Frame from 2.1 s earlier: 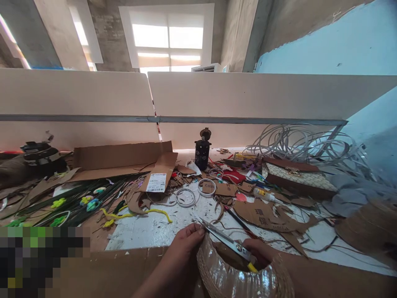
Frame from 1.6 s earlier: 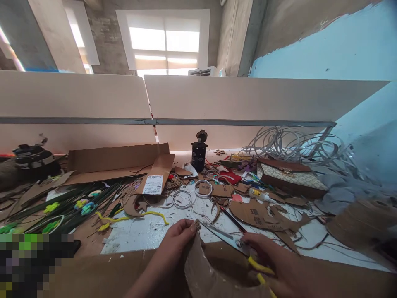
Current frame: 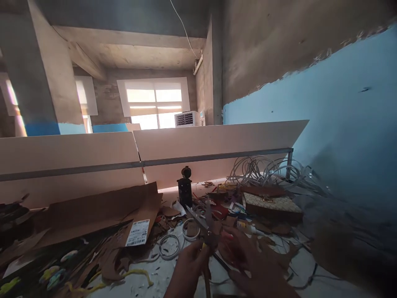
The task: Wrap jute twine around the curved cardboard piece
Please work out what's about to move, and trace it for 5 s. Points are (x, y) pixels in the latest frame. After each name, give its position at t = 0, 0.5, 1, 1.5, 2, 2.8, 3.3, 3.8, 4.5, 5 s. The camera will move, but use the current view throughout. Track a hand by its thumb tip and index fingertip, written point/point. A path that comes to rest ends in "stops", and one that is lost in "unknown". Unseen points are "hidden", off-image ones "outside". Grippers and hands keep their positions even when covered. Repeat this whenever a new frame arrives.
scissors with one yellow and one red handle: (209, 235) (211, 237) (215, 239) (216, 239) (213, 237) (214, 236) (215, 239) (216, 239) (217, 241) (217, 242)
left hand: (216, 243)/(219, 251) (212, 240)/(217, 248) (215, 246)/(215, 258) (214, 247)/(215, 261) (211, 241)/(213, 253) (209, 243)/(212, 255) (209, 245)/(211, 257) (211, 246)/(213, 255) (211, 247)/(214, 258) (212, 247)/(212, 262)
right hand: (237, 272)/(223, 233) (211, 212)/(208, 215) (214, 212)/(211, 216) (219, 209)/(217, 216) (210, 205)/(209, 211) (213, 206)/(215, 210) (213, 208)/(213, 213) (212, 207)/(212, 211) stops

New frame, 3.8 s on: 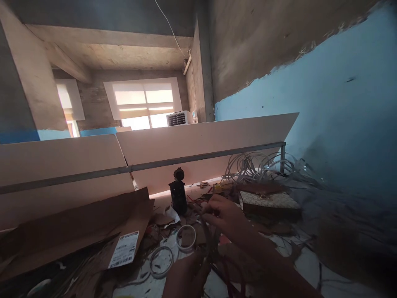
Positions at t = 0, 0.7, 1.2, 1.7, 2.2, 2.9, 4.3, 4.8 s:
scissors with one yellow and one red handle: (212, 251) (214, 253) (214, 255) (215, 255) (214, 254) (195, 237) (191, 231) (192, 231)
left hand: (206, 261)/(210, 271) (207, 261)/(211, 274) (208, 261)/(209, 279) (209, 262)/(211, 279) (207, 262)/(209, 279) (192, 242)/(191, 259) (190, 238)/(190, 253) (190, 238)/(190, 253)
right hand: (206, 215)/(205, 220) (206, 213)/(206, 218) (206, 213)/(206, 217) (207, 215)/(208, 219) (205, 213)/(206, 219) (226, 198)/(223, 199) (218, 209)/(216, 208) (219, 210)/(218, 207)

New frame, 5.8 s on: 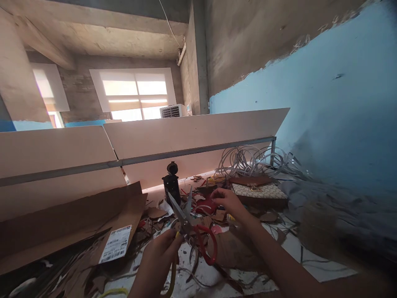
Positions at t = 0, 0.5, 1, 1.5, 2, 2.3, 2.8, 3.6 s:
scissors with one yellow and one red handle: (186, 226) (186, 228) (187, 227) (187, 227) (187, 227) (193, 228) (230, 225) (234, 233)
left hand: (184, 232)/(181, 249) (184, 233)/(183, 248) (183, 233)/(182, 249) (183, 233)/(182, 250) (183, 234)/(183, 249) (193, 235)/(192, 249) (230, 228)/(228, 230) (208, 197)/(205, 195)
right hand: (215, 202)/(211, 200) (214, 202)/(212, 201) (214, 201)/(210, 199) (216, 203)/(212, 201) (214, 203)/(210, 202) (214, 195)/(215, 196) (217, 184)/(211, 187) (204, 195)/(200, 195)

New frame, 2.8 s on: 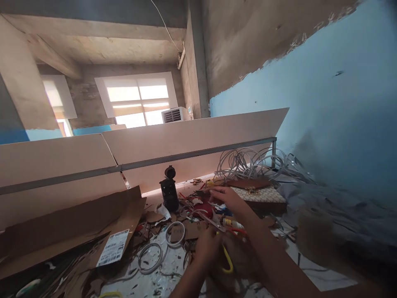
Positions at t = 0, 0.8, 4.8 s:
scissors with one yellow and one red handle: (221, 231) (224, 245) (224, 245)
left hand: (223, 234)/(222, 236) (199, 203)/(197, 200) unknown
right hand: (208, 190)/(204, 192) (196, 201)/(193, 201) unknown

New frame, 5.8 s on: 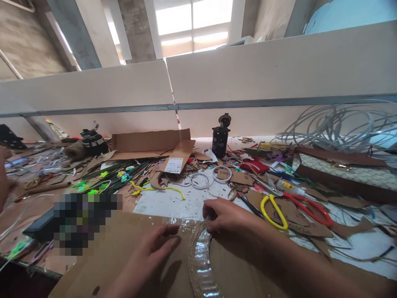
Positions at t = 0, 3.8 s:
curved taped cardboard piece: (201, 258) (246, 230)
left hand: (179, 236)/(179, 227) (321, 290)/(336, 288)
right hand: (211, 231)/(205, 220) outside

